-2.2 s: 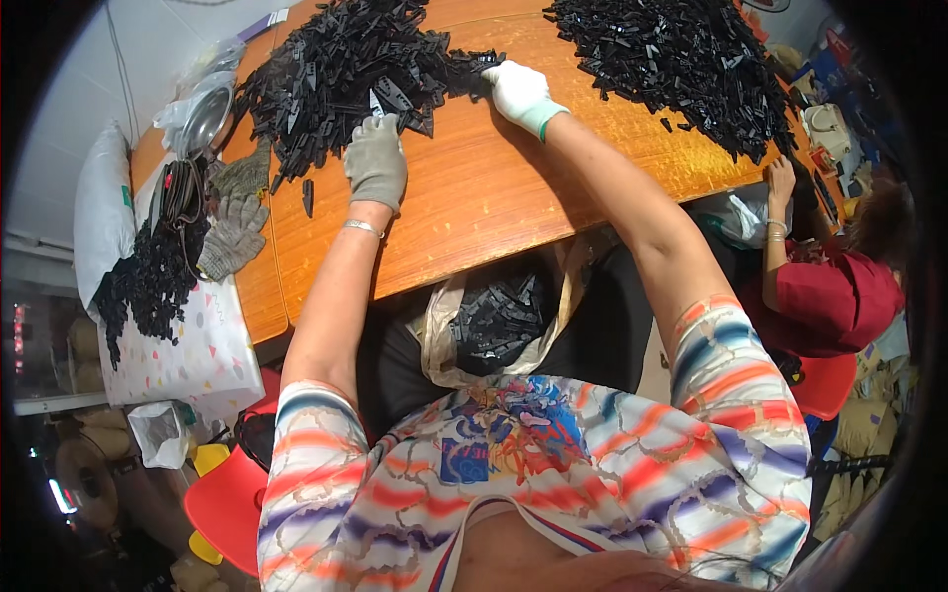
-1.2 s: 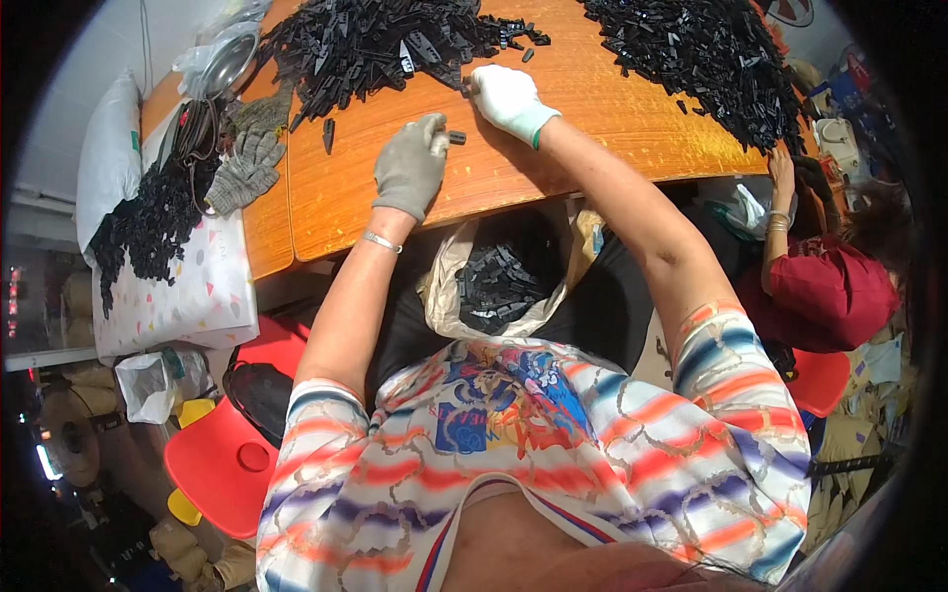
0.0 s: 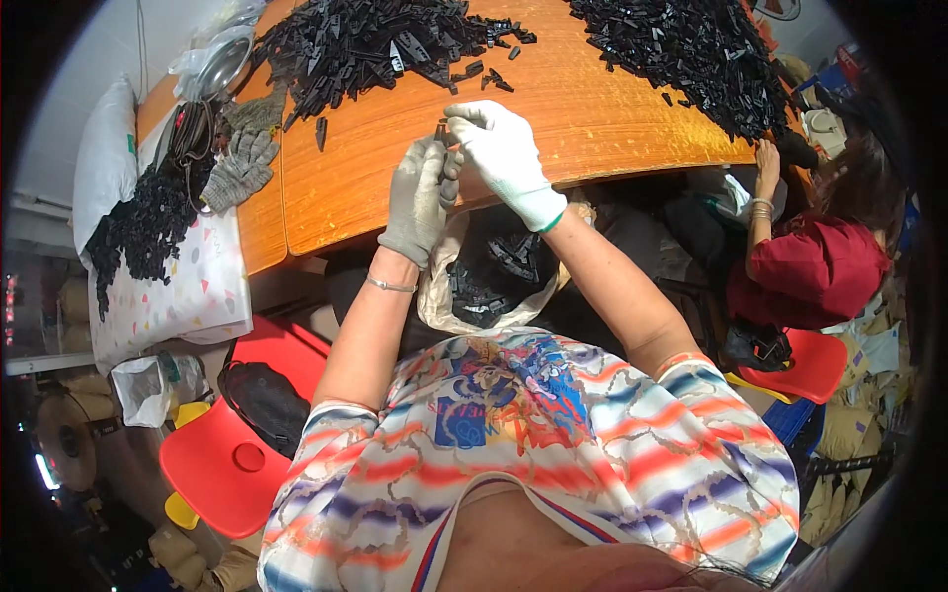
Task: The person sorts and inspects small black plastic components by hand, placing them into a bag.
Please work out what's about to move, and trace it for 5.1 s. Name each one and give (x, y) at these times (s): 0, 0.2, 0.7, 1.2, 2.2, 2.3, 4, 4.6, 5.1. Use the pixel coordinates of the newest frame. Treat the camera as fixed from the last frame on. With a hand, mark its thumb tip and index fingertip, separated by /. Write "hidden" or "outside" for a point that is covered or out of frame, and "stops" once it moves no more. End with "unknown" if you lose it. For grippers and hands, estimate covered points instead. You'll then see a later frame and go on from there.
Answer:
long black plastic clip piece: (441, 135) (439, 134) (460, 128) (479, 124) hidden hidden hidden hidden hidden
long black plastic clip piece: (438, 75) (438, 75) (438, 75) (438, 75) (438, 75) (438, 75) (427, 131) (431, 136) (460, 126)
left hand: (434, 141)/(449, 138) (435, 144)/(446, 141) (436, 148)/(446, 153) (467, 128)/(475, 140) (437, 135)/(434, 119) (433, 120)/(432, 106) (424, 138)/(435, 140) (428, 140)/(437, 147) (445, 126)/(459, 136)
right hand: (453, 123)/(450, 113) (452, 125)/(449, 117) (452, 149)/(459, 142) (485, 119)/(490, 121) (454, 83)/(465, 91) (451, 82)/(462, 88) (438, 123)/(440, 116) (441, 140)/(446, 131) (456, 128)/(465, 121)

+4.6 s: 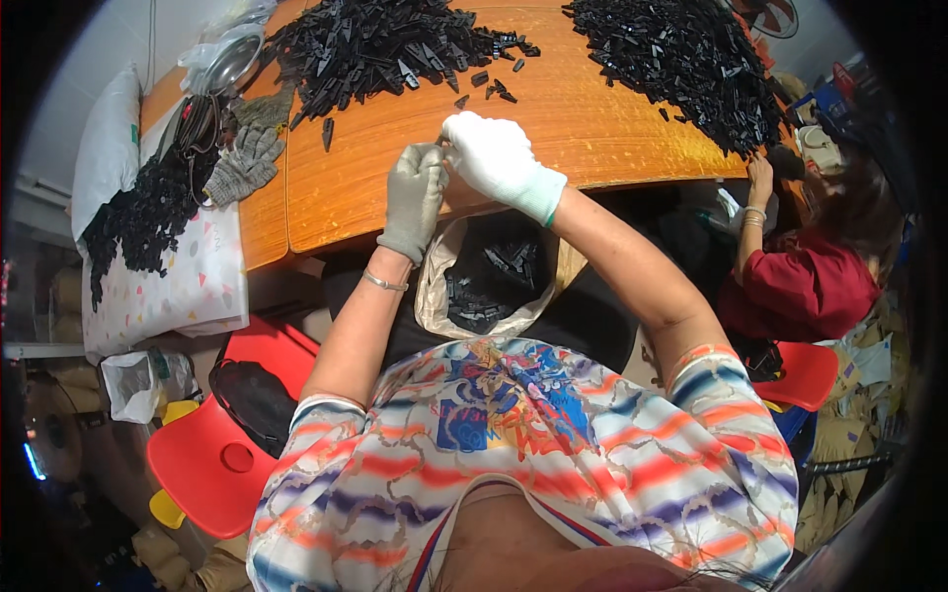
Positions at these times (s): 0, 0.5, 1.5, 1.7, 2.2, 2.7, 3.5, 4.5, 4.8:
long black plastic clip piece: (440, 142) (468, 134) hidden hidden hidden hidden hidden hidden hidden
long black plastic clip piece: (327, 133) (327, 133) (327, 133) (327, 133) (370, 134) (419, 137) (437, 136) (459, 129) (469, 168)
small black plastic clip piece: (462, 101) (462, 101) (462, 101) (462, 101) hidden hidden (438, 125) hidden hidden
left hand: (438, 145)/(446, 152) (455, 133)/(468, 143) (470, 230)/(472, 222) (421, 200)/(423, 181) (327, 135)/(329, 130) (405, 132)/(428, 124) (431, 143)/(444, 142) (452, 134)/(461, 139) (461, 168)/(465, 176)
right hand: (450, 146)/(455, 138) (465, 135)/(474, 129) (469, 127)/(477, 131) (460, 103)/(471, 101) (478, 113)/(479, 112) (467, 124)/(454, 122) (444, 122)/(446, 130) (472, 116)/(471, 116) (468, 159)/(465, 161)

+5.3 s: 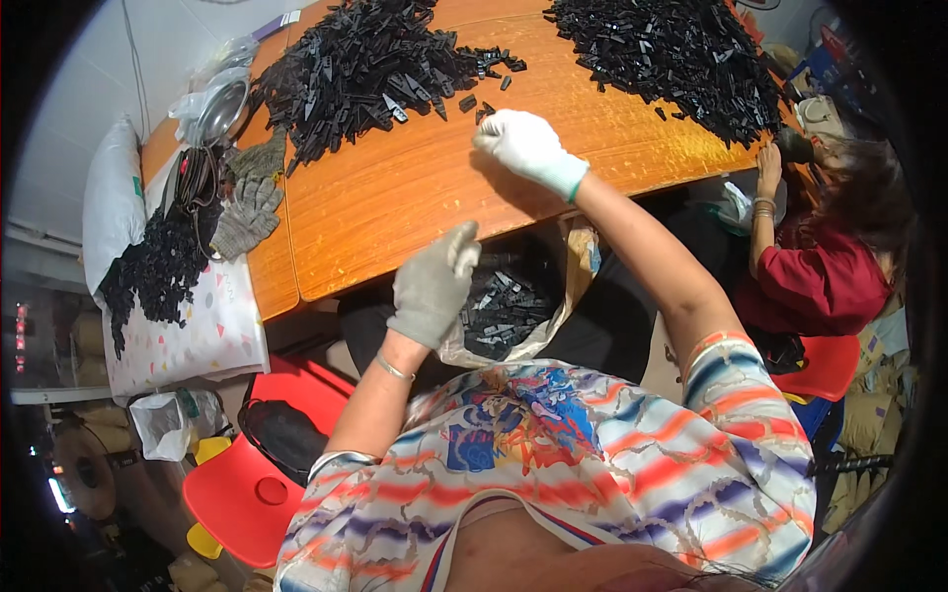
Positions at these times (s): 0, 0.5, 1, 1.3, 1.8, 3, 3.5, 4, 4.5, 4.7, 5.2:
long black plastic clip piece: hidden hidden (416, 136) (405, 165) (428, 197) hidden (455, 195) hidden hidden hidden hidden
small black plastic clip piece: (468, 104) (464, 103) (459, 103) (417, 171) (429, 194) hidden hidden hidden hidden hidden hidden
left hand: (471, 249)/(470, 225) (437, 107)/(439, 105) (414, 143)/(418, 134) (400, 172)/(415, 163) (428, 211)/(440, 200) (436, 198)/(452, 214) (456, 201)/(466, 202) (484, 274)/(485, 254) (422, 124)/(427, 115) (420, 114)/(426, 109) (426, 143)/(413, 132)
right hand: (478, 146)/(485, 147) (467, 101)/(467, 100) (463, 103)/(456, 101) (427, 151)/(432, 151) (439, 184)/(437, 173) (449, 202)/(453, 197) (470, 183)/(462, 191) (495, 159)/(506, 159) (494, 138)/(499, 135) (500, 148)/(499, 150) (483, 161)/(482, 168)

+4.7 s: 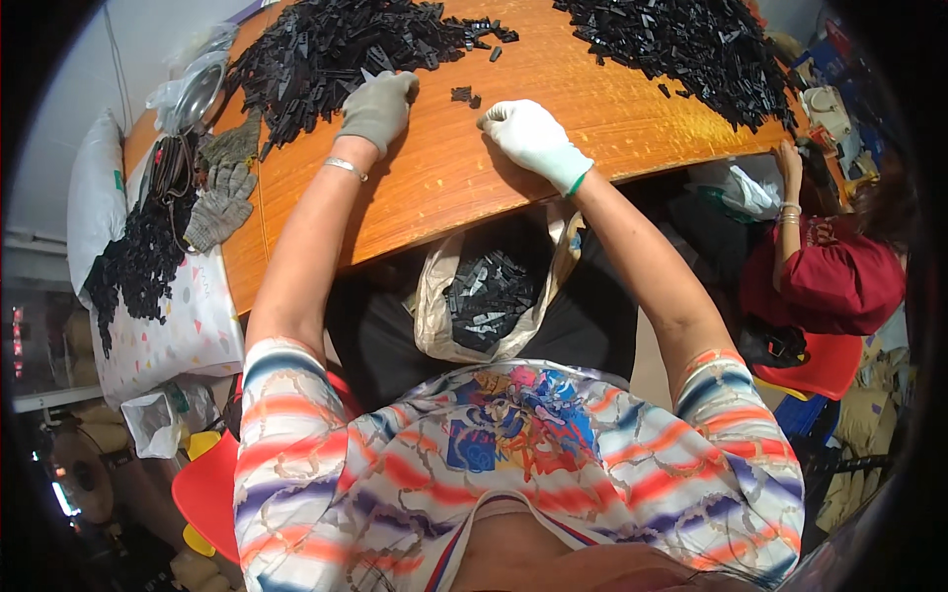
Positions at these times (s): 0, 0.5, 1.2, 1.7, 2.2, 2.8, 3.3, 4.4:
long black plastic clip piece: hidden (409, 110) (416, 144) (424, 152) (416, 145) (419, 152) hidden hidden
left hand: (403, 89)/(410, 84) (409, 119)/(396, 108) (415, 155)/(429, 147) (426, 162)/(430, 160) (415, 152)/(429, 153) (417, 159)/(430, 159) (425, 167)/(435, 190) (469, 261)/(472, 250)
right hand: (490, 124)/(489, 126) (470, 136)/(468, 144) (431, 131)/(429, 119) (430, 151)/(437, 139) (437, 135)/(439, 124) (429, 150)/(432, 133) (438, 175)/(447, 168) (476, 165)/(488, 171)

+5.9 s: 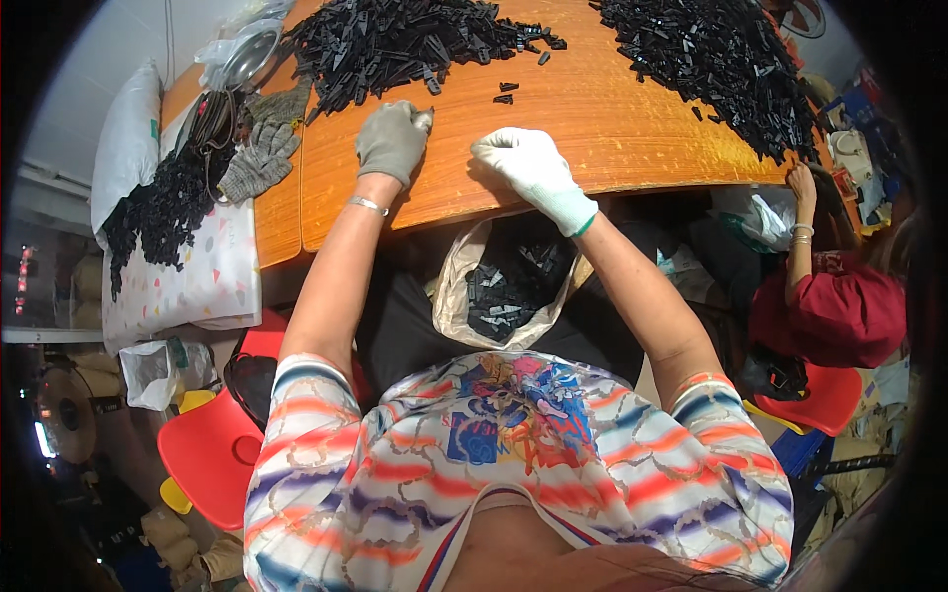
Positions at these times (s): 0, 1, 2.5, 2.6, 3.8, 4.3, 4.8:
long black plastic clip piece: (427, 114) (466, 148) (458, 151) (459, 151) hidden hidden hidden
small black plastic clip piece: (504, 99) (504, 99) (504, 99) (504, 99) (504, 99) (491, 102) (478, 106)
left hand: (423, 112)/(410, 114) (457, 140)/(467, 134) (458, 160)/(462, 160) (457, 160)/(463, 162) (486, 195)/(497, 202) (460, 156)/(460, 144) (437, 76)/(415, 75)
right hand: (484, 152)/(483, 151) (478, 134)/(477, 125) (465, 154)/(468, 141) (466, 156)/(470, 145) (495, 181)/(499, 191) (508, 100)/(506, 96) (496, 119)/(506, 114)

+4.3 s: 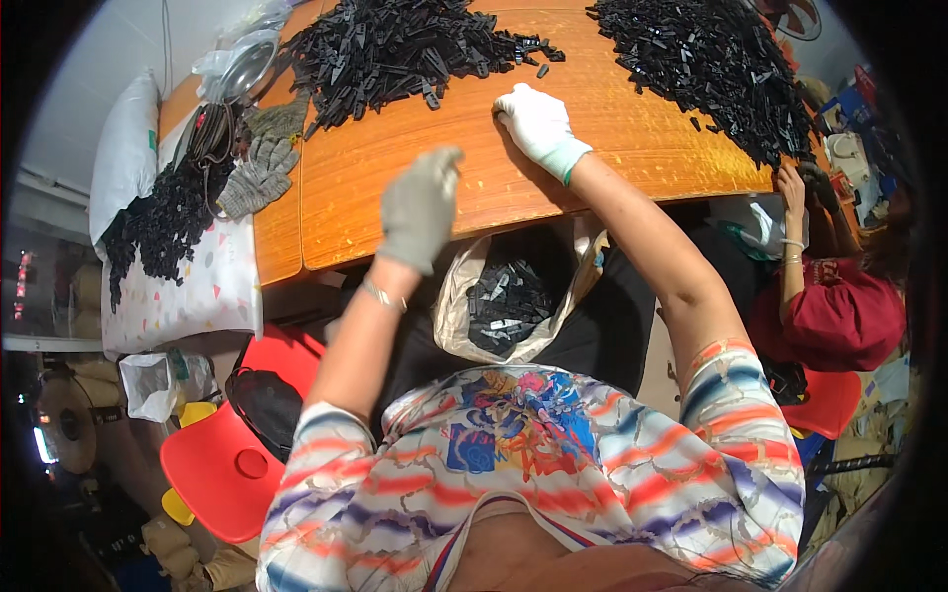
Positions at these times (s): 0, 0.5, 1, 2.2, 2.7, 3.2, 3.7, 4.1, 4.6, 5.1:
long black plastic clip piece: hidden hidden (434, 119) hidden (482, 139) (494, 207) hidden hidden hidden hidden
long black plastic clip piece: hidden hidden (408, 105) (408, 105) (408, 105) (408, 105) (408, 105) (418, 96) (426, 121) (436, 138)
small black plastic clip piece: (489, 118) (476, 122) (463, 126) hidden hidden hidden hidden hidden hidden hidden
small black plastic clip piece: (508, 100) (508, 100) (508, 100) (508, 100) (508, 100) (508, 100) (506, 95) (496, 106) (482, 123) (465, 143)
left hand: (458, 172)/(458, 160) (433, 90)/(411, 89) (431, 128)/(426, 121) (448, 158)/(459, 160) (470, 147)/(479, 151) (485, 207)/(495, 218) (478, 229)/(477, 212) (415, 103)/(405, 99) (426, 136)/(420, 116) (445, 147)/(432, 136)
right hand: (504, 114)/(502, 109) (492, 134)/(502, 128) (469, 130)/(468, 125) (461, 161)/(470, 152) (490, 130)/(492, 126) (489, 182)/(501, 192) (506, 102)/(516, 113) (498, 99)/(516, 102) (516, 132)/(516, 130) (471, 140)/(466, 135)

